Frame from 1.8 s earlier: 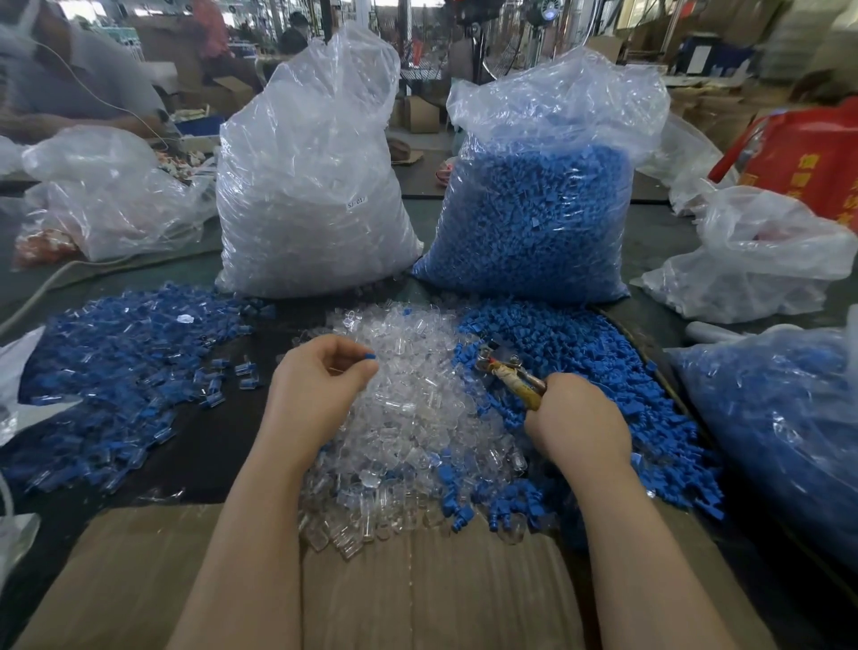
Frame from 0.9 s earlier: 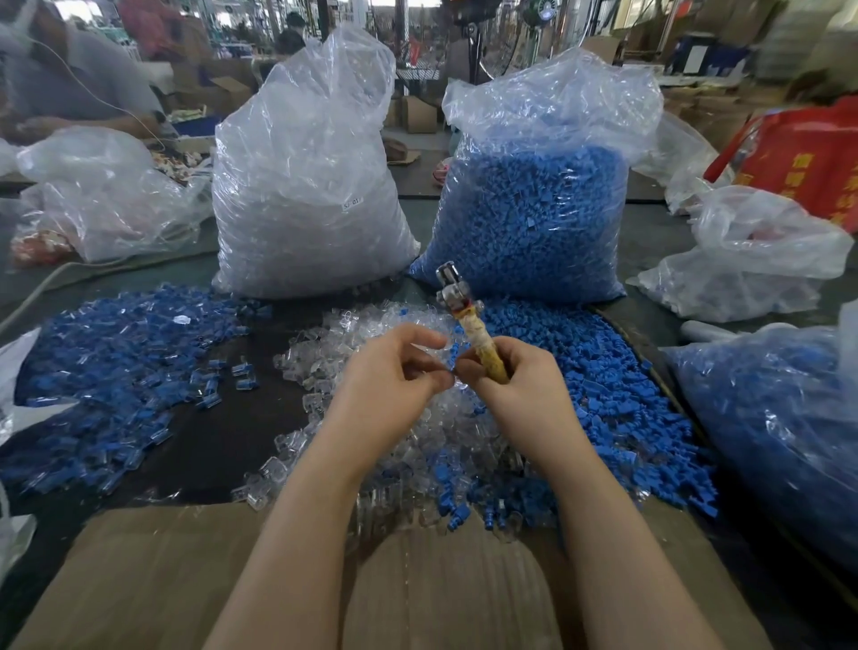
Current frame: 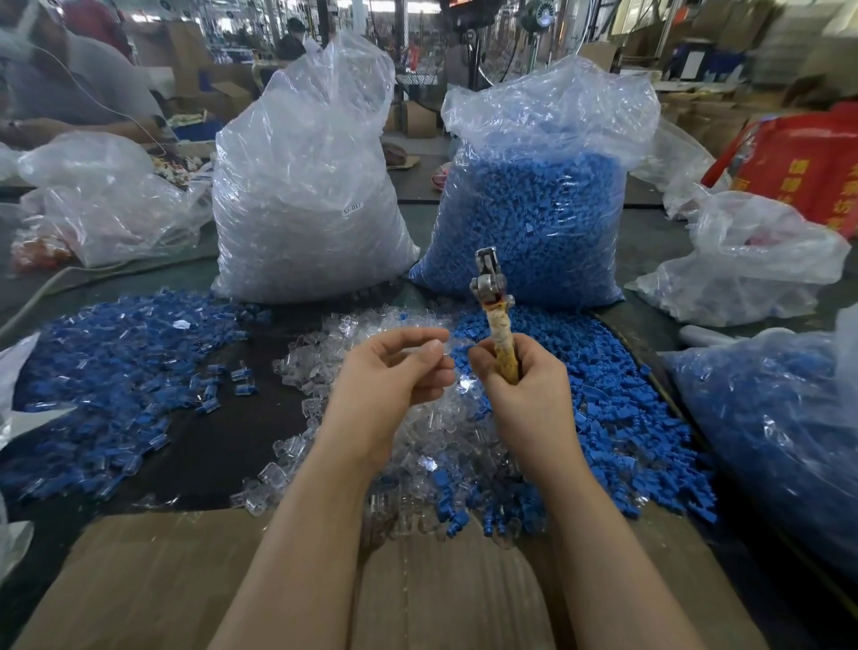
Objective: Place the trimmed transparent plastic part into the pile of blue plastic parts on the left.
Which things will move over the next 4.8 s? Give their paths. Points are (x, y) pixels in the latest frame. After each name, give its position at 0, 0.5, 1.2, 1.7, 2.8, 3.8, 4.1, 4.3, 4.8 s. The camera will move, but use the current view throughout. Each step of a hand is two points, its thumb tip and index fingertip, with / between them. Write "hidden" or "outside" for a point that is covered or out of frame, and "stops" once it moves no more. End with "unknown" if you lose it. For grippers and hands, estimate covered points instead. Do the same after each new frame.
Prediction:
metal pliers with yellow taped handle: (499, 319) (507, 314) (508, 311) (503, 315) (494, 319) (465, 360) stops
small transparent plastic part: (444, 347) (447, 346) (449, 351) (452, 334) (446, 330) (421, 321) (410, 318) (412, 318) (417, 322)
left hand: (438, 349)/(448, 336) (448, 351)/(455, 335) (447, 348)/(438, 328) (455, 342)/(446, 329) (442, 339)/(441, 329) (417, 325)/(417, 317) (405, 322)/(407, 313) (407, 323)/(406, 314) (414, 326)/(414, 318)
right hand: (470, 347)/(478, 363) (469, 341)/(473, 358) (470, 341)/(470, 354) (472, 337)/(483, 354) (469, 363)/(472, 363) (473, 414)/(474, 400) (467, 418)/(468, 400) (462, 419)/(468, 392) (470, 417)/(466, 399)

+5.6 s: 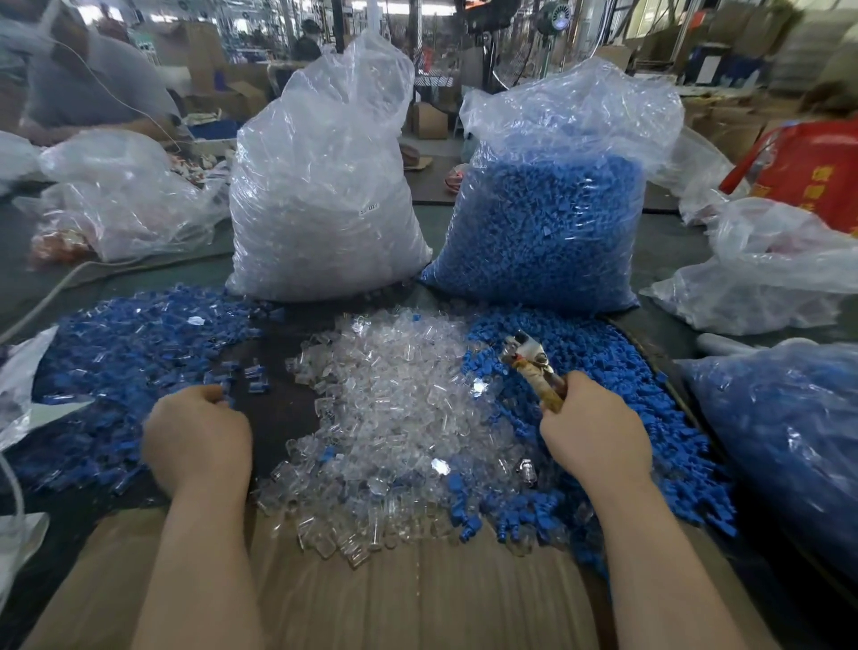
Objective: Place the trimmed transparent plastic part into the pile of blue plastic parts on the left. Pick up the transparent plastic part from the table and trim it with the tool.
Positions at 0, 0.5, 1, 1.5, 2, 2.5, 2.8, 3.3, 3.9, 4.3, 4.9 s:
metal pliers with yellow taped handle: (536, 374) (524, 386) (523, 388) (526, 384) (543, 320) (569, 308) (559, 313) (540, 316) (518, 322) (491, 359) (493, 362)
small transparent plastic part: hidden hidden (358, 367) (426, 363) (455, 355) (482, 358) (491, 354) (492, 344) (463, 337) (451, 328) (455, 326)
left hand: (213, 406)/(213, 393) (325, 403)/(328, 396) (352, 368)/(361, 354) (425, 369)/(413, 354) (464, 365)/(454, 345) (488, 365)/(473, 353) (496, 363)/(489, 351) (491, 354)/(484, 342) (462, 345)/(459, 337) (446, 335)/(449, 330) (449, 334)/(455, 327)
right hand: (555, 402)/(566, 405) (546, 410)/(558, 408) (544, 416)/(556, 413) (553, 412)/(561, 410) (516, 354)/(517, 344) (507, 333)/(518, 320) (506, 336)/(517, 327) (500, 341)/(509, 337) (487, 359)/(487, 352) (481, 403)/(484, 390) (500, 422)/(486, 394)

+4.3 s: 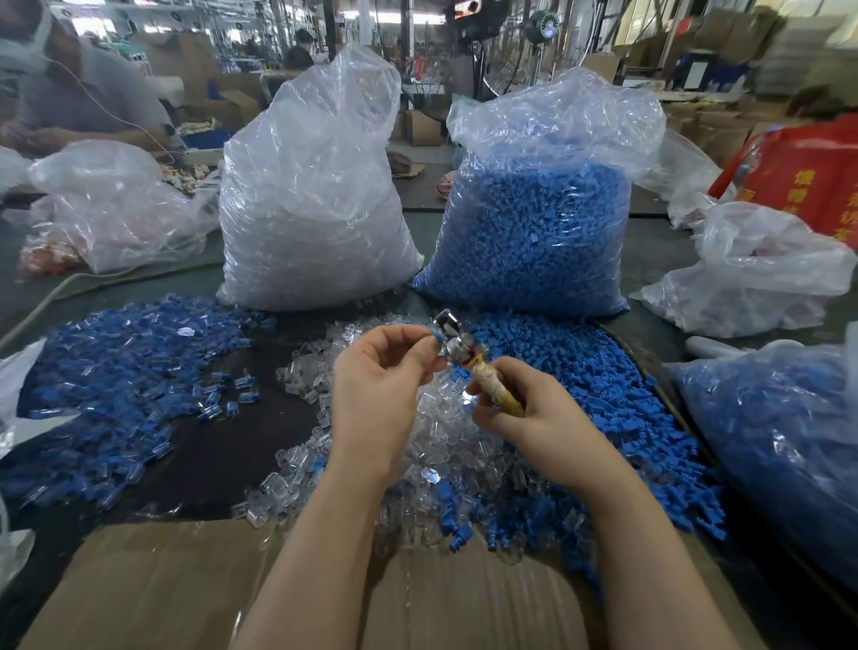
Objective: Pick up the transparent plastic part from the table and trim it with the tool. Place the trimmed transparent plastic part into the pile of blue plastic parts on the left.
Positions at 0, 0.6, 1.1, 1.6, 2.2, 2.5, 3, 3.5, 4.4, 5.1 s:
metal pliers with yellow taped handle: (479, 366) (480, 369) (483, 369) (497, 368) (518, 391) (513, 396) (512, 396) (519, 377) (497, 334) (489, 330)
small transparent plastic part: (437, 336) (442, 334) (443, 336) (326, 349) hidden hidden hidden hidden hidden hidden
small transparent plastic part: hidden hidden hidden hidden hidden (334, 414) (358, 365) (409, 357) (459, 359) (463, 357)
left hand: (433, 343)/(436, 338) (435, 342)/(441, 335) (436, 345)/(442, 337) (326, 355)/(325, 347) (292, 390)/(295, 390) (336, 411)/(329, 420) (366, 366)/(348, 357) (420, 366)/(412, 350) (454, 364)/(450, 359) (460, 358)/(460, 354)
right hand: (469, 410)/(472, 398) (488, 429)/(474, 402) (498, 425)/(480, 409) (492, 397)/(500, 395) (541, 419)/(553, 417) (538, 422)/(545, 419) (533, 421)/(543, 417) (528, 401)/(544, 410) (474, 359)/(487, 377) (471, 368)/(467, 372)

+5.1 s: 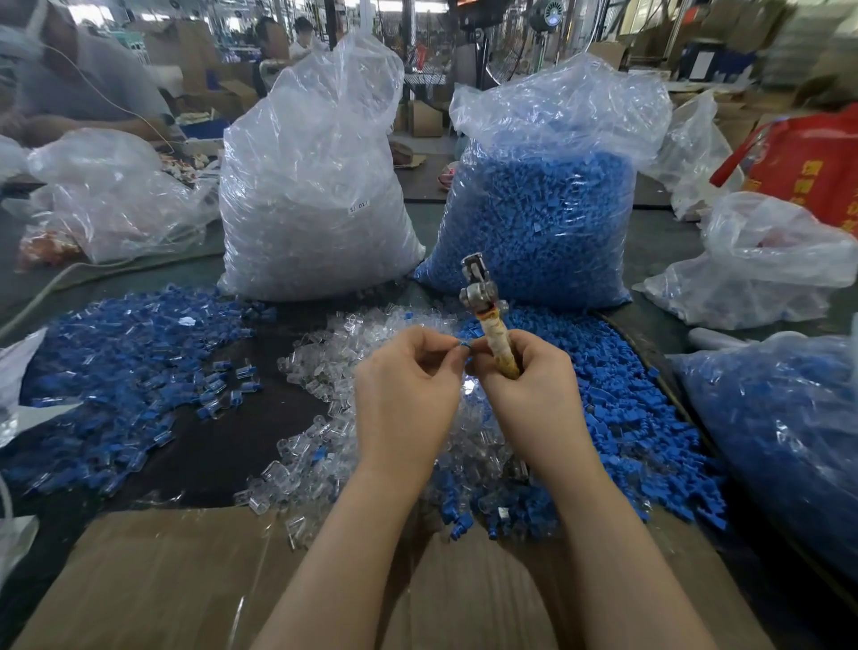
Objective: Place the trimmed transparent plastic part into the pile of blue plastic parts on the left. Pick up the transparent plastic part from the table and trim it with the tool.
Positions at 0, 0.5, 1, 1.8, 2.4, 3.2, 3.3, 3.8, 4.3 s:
metal pliers with yellow taped handle: (491, 319) (480, 355) (477, 357) (513, 351) (501, 375) (496, 385) (499, 380) (516, 343) (515, 336)
small transparent plastic part: (464, 346) (434, 324) (438, 323) hidden hidden hidden hidden hidden hidden
small transparent plastic part: hidden hidden hidden hidden hidden (364, 393) (365, 392) (391, 353) (424, 343)
left hand: (461, 346)/(461, 342) (429, 330)/(427, 327) (434, 330)/(432, 325) (256, 362)/(255, 359) (207, 371)/(203, 365) (358, 394)/(362, 398) (362, 389)/(361, 397) (388, 352)/(382, 353) (422, 351)/(416, 343)
right hand: (472, 357)/(469, 361) (471, 393)/(479, 392) (475, 403)/(479, 397) (506, 371)/(512, 374) (504, 394)/(518, 403) (523, 414)/(528, 412) (517, 406)/(528, 405) (494, 364)/(517, 376) (496, 365)/(501, 359)

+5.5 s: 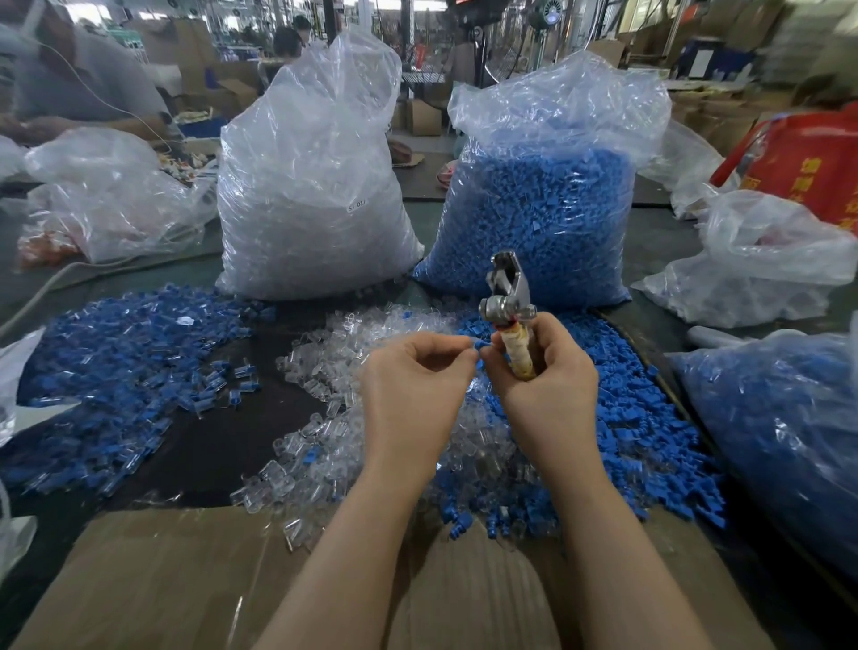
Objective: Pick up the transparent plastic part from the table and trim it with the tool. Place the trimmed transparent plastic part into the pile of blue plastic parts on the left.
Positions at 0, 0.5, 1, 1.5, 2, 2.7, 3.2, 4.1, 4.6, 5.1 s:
metal pliers with yellow taped handle: (512, 319) (504, 321) (487, 359) (486, 360) (484, 360) (498, 348) (523, 364) (497, 386) (520, 342) (526, 328)
small transparent plastic part: (476, 346) (467, 343) (446, 326) (446, 326) (451, 329) (375, 315) hidden hidden hidden hidden
small transparent plastic part: hidden hidden hidden hidden hidden hidden hidden (353, 394) (369, 356) (426, 343)
left hand: (475, 351)/(480, 338) (465, 345)/(461, 340) (443, 335)/(439, 327) (443, 333)/(439, 324) (446, 337)/(444, 330) (372, 329)/(368, 322) (201, 394)/(206, 381) (348, 391)/(349, 392) (368, 351)/(365, 357) (430, 349)/(423, 340)
right hand: (482, 350)/(499, 350) (479, 349)/(480, 351) (478, 391)/(483, 390) (488, 401)/(478, 393) (486, 410)/(476, 393) (500, 387)/(495, 381) (527, 384)/(540, 395) (521, 412)/(533, 411) (512, 363)/(525, 370) (500, 351)/(505, 357)

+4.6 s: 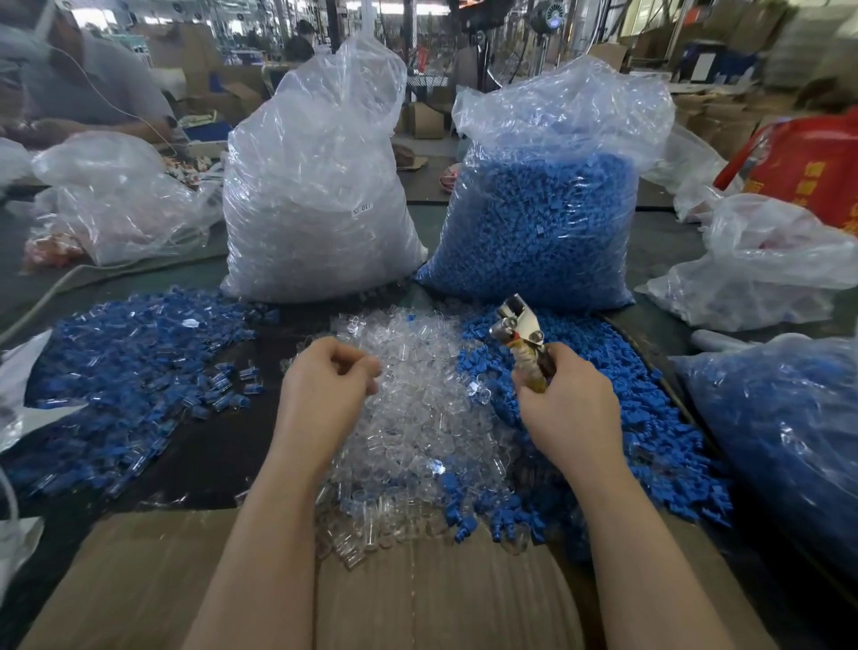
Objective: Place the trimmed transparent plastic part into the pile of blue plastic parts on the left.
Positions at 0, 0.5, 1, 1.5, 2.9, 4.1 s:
metal pliers with yellow taped handle: (524, 346) (531, 332) (523, 326) (521, 331) (493, 360) (525, 364)
small transparent plastic part: (374, 359) (431, 346) (464, 347) (483, 343) (458, 332) hidden
left hand: (373, 354)/(370, 360) (435, 353)/(428, 343) (463, 358)/(459, 345) (478, 353)/(476, 345) (453, 340)/(455, 334) (229, 388)/(236, 375)
right hand: (517, 366)/(529, 373) (505, 355)/(510, 361) (485, 350)/(491, 350) (490, 343)/(502, 355) (480, 393)/(478, 385) (529, 385)/(539, 399)

